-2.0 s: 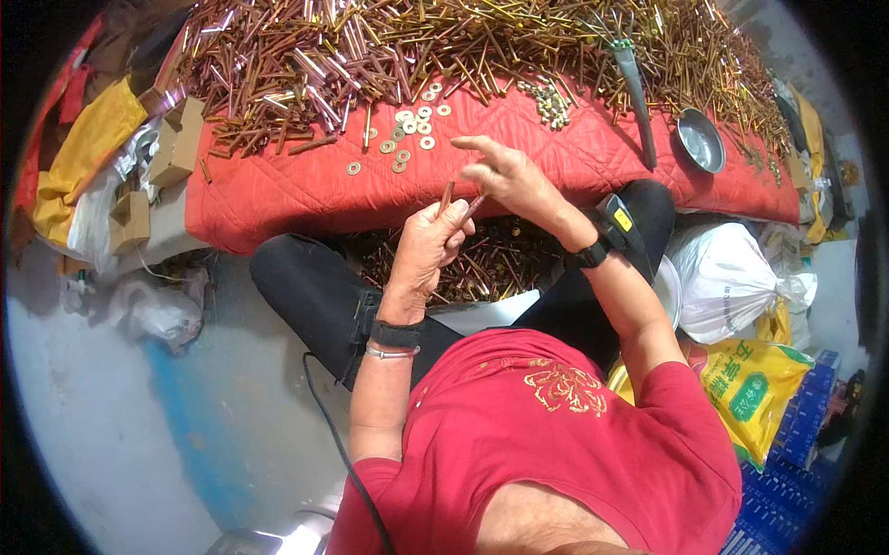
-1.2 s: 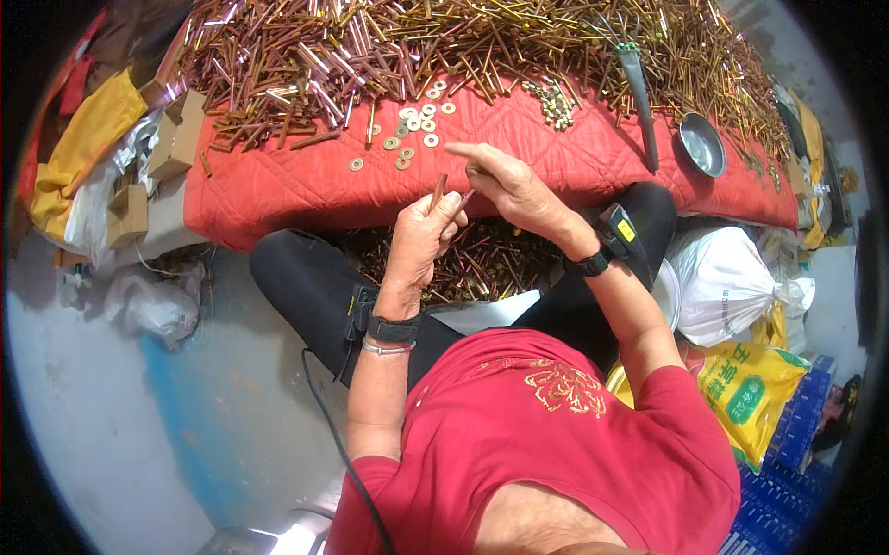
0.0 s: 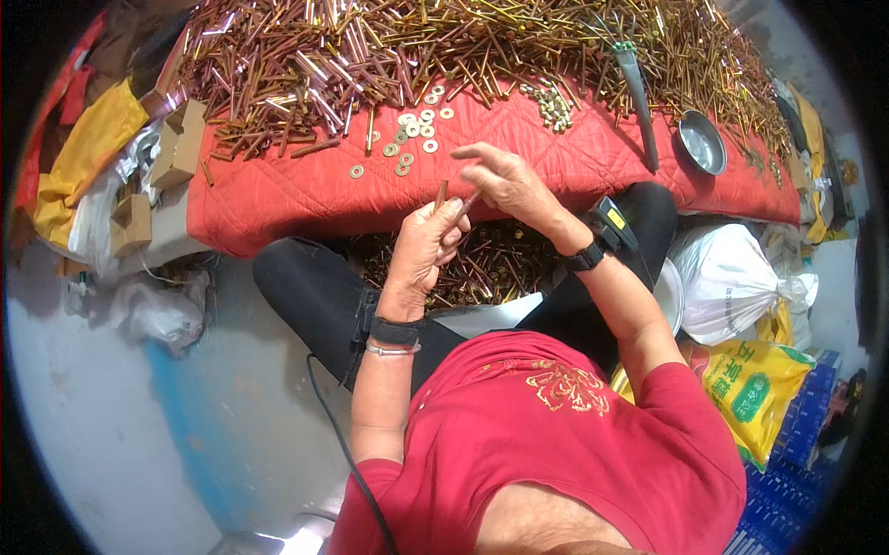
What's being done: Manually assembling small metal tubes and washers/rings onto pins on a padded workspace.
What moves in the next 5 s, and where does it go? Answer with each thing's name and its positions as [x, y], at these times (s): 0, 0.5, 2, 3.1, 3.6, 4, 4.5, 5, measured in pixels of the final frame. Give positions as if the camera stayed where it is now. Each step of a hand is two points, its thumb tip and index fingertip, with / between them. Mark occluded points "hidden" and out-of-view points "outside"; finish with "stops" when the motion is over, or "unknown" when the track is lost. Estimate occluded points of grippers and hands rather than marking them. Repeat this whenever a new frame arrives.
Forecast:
copper-colored metal tube: [440, 197] [433, 193] [376, 139] [389, 155] [393, 153] [395, 155] [378, 152] [387, 152]
brass threaded pin: hidden hidden hidden [486, 156] [498, 166] [451, 145] [443, 145] [425, 152]
left hand: [454, 201]/[460, 222] [444, 197]/[451, 218] [375, 134]/[381, 130] [379, 152]/[383, 140] [382, 148]/[392, 140] [380, 149]/[384, 147] [366, 145]/[380, 144] [375, 143]/[386, 144]
right hand: [469, 176]/[456, 156] [471, 170]/[458, 147] [478, 77]/[478, 73] [487, 156]/[492, 151] [509, 167]/[503, 159] [451, 149]/[446, 147] [454, 151]/[440, 147] [435, 157]/[430, 149]

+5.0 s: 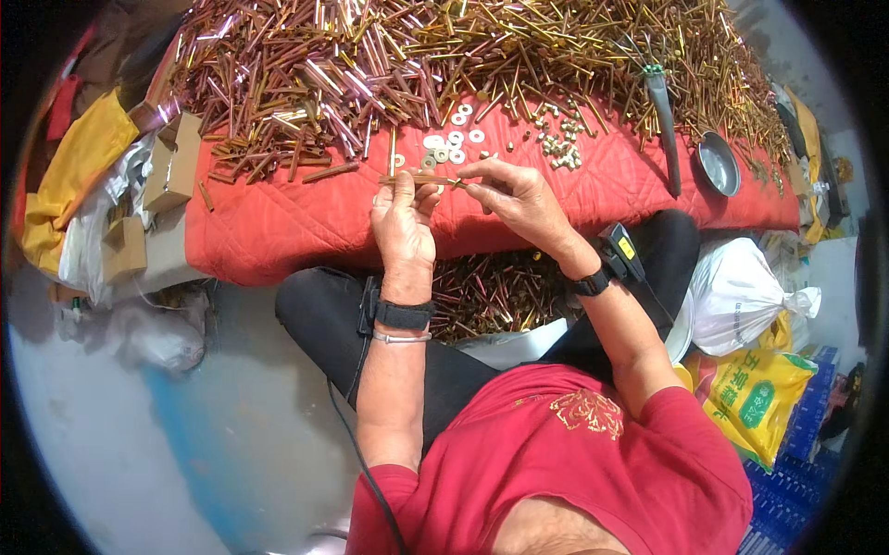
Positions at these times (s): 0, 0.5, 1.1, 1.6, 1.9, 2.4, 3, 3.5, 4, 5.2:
copper-colored metal tube: [414, 180] [402, 189] [425, 167] [459, 178] [469, 182] [484, 190] [480, 186] [477, 187] [475, 189] [491, 200]
left hand: [400, 170]/[412, 170] [387, 177]/[400, 173] [417, 177]/[423, 174] [451, 185]/[454, 178] [459, 188]/[463, 181] [476, 193]/[479, 190] [468, 191]/[474, 190] [464, 189]/[471, 189] unknown
right hand: [471, 189]/[464, 179] [423, 150]/[416, 137] [483, 155]/[482, 148] [485, 159]/[472, 150] [490, 162]/[484, 156] [498, 173]/[503, 178] [493, 171]/[490, 163] [489, 169]/[479, 137] [490, 162]/[483, 124] [490, 165]/[474, 139]

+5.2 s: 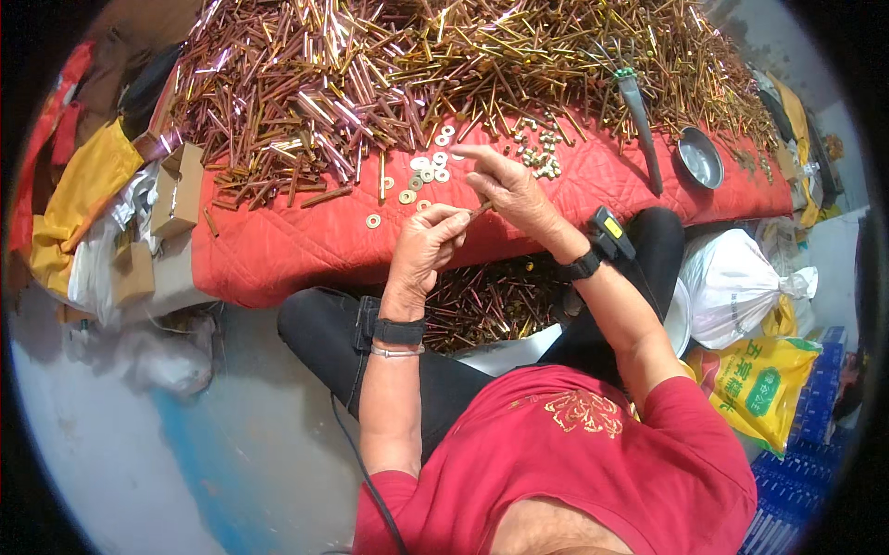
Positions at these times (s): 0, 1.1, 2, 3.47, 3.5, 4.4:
copper-colored metal tube: [475, 214] [476, 251] hidden hidden hidden hidden
gold-colored metal tube: [382, 176] [382, 176] [386, 184] [441, 199] [443, 199] [412, 204]
brass threaded pin: hidden [494, 121] [454, 179] [477, 183] [476, 184] hidden
left hand: [456, 214]/[459, 217] [466, 252]/[474, 252] [382, 186]/[388, 183] [428, 201]/[432, 196] [429, 202]/[434, 197] [393, 193]/[418, 192]
right hand: [472, 181]/[455, 157] [498, 133]/[485, 124] [467, 170]/[468, 168] [490, 185]/[473, 173] [488, 189]/[472, 178] [487, 149]/[483, 144]

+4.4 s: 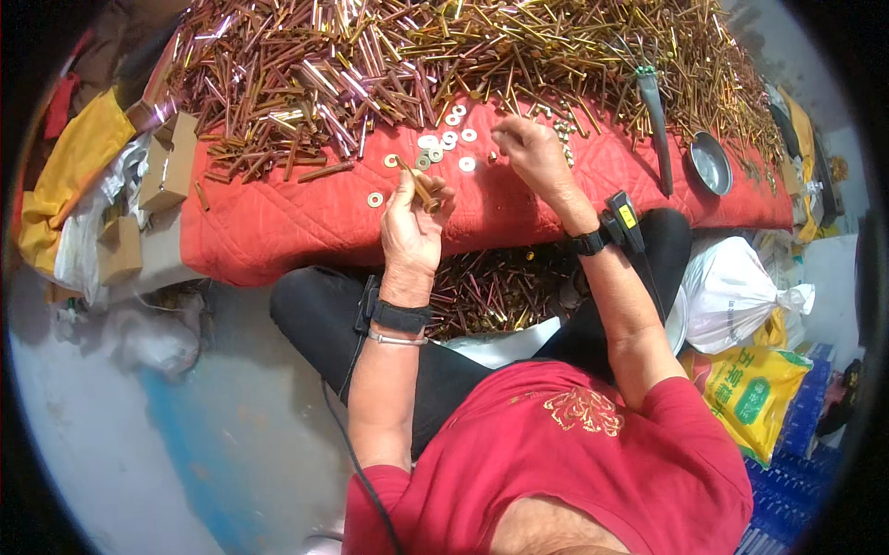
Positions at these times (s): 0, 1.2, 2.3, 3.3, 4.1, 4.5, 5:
gold-colored metal tube: [417, 185] [469, 191] [470, 215] [506, 229] [501, 213] [488, 213] [483, 216]
left hand: [397, 172]/[424, 172] [457, 187]/[462, 194] [465, 194]/[477, 215] [470, 232]/[476, 244] [481, 227]/[471, 222] [474, 221]/[465, 218] [468, 223]/[459, 221]
right hand: [499, 132]/[496, 127] [488, 172]/[487, 169] [506, 187]/[499, 177] [506, 219]/[511, 216] [497, 189]/[484, 152] [489, 189]/[477, 154] [480, 201]/[473, 166]

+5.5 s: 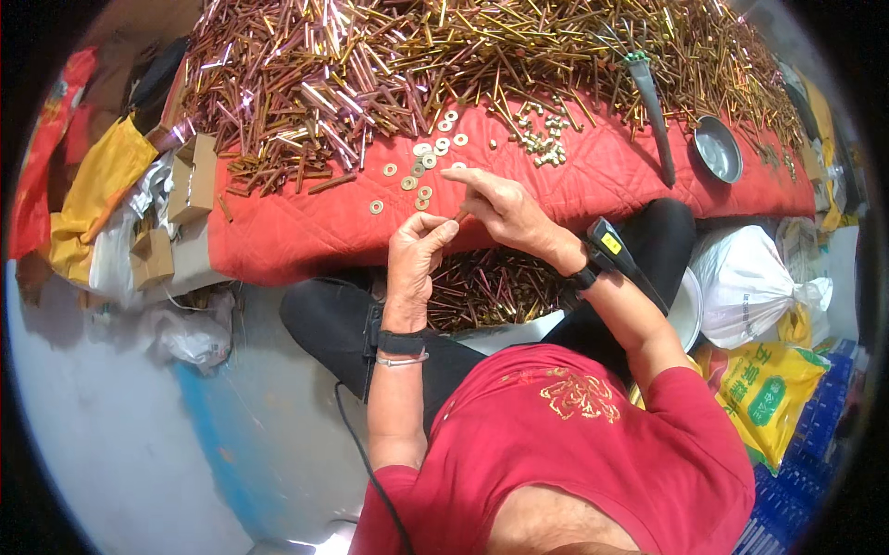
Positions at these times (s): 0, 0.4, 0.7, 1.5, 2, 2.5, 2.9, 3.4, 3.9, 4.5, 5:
brass threaded pin: hidden hidden [505, 147] [505, 165] [486, 158] [476, 165] [475, 163] [475, 161] [477, 224] [438, 192] hidden
flat metal washer: [458, 166] [458, 166] [458, 166] [458, 166] [458, 166] [458, 166] [462, 164] [467, 161] [482, 222] hidden hidden
bunch of copper-colored tubes: hidden hidden hidden [367, 133] [363, 161] [376, 184] [385, 191] [406, 188] [441, 203] [403, 188] [419, 191]
left hand: [452, 222]/[445, 224] [454, 228]/[451, 231] [402, 168]/[397, 178] [384, 134]/[374, 142] [374, 150]/[376, 158] [376, 166]/[388, 161] [387, 179]/[391, 167] [407, 186]/[429, 189] [447, 217]/[453, 218] [374, 176]/[398, 165] [402, 178]/[426, 176]
right hand: [461, 206]/[453, 173] [470, 183]/[462, 175] [499, 124]/[510, 115] [522, 159]/[519, 151] [498, 155]/[498, 150] [488, 173]/[481, 168] [468, 154]/[468, 151] [485, 170]/[476, 163] [499, 219]/[487, 215] [449, 191]/[445, 187] [498, 141]/[502, 134]

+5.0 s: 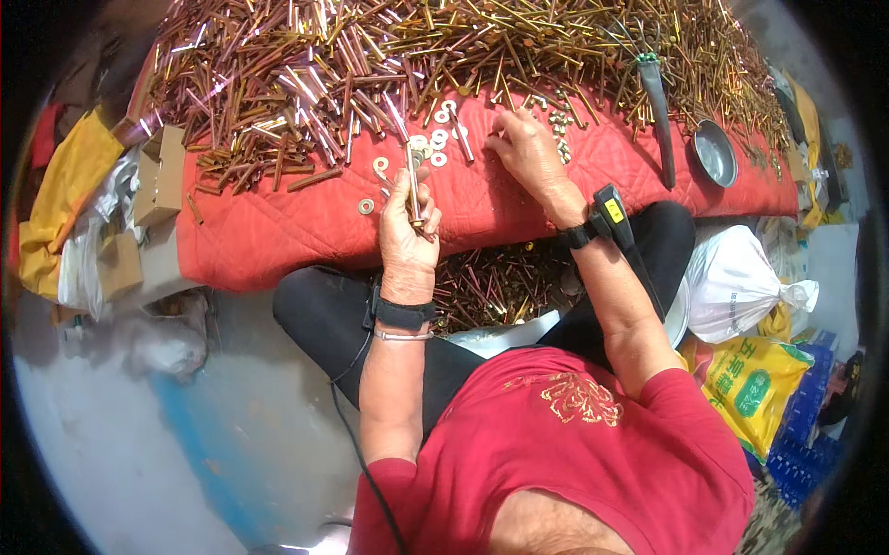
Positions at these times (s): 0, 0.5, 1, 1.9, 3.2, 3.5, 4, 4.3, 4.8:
bunch of copper-colored tubes: [413, 187] [429, 199] [430, 206] [434, 205] [429, 204] [429, 206] [429, 206] [428, 209] [421, 178]
small brass nut: [489, 142] [457, 167] [471, 175] [484, 186] [470, 182] [465, 188] hidden hidden hidden
left hand: [395, 173]/[421, 171] [436, 190]/[450, 197] [447, 196]/[452, 207] [453, 205]/[456, 216] [444, 199]/[452, 213] [443, 197]/[450, 208] [446, 200]/[451, 207] [447, 205]/[455, 216] [443, 175]/[444, 187]
right hand: [498, 135]/[502, 127] [469, 171]/[461, 165] [477, 168]/[472, 169] [494, 168]/[506, 199] [469, 173]/[466, 127] [466, 173]/[462, 130] [467, 175]/[461, 136] [458, 175]/[451, 145] [508, 103]/[504, 99]

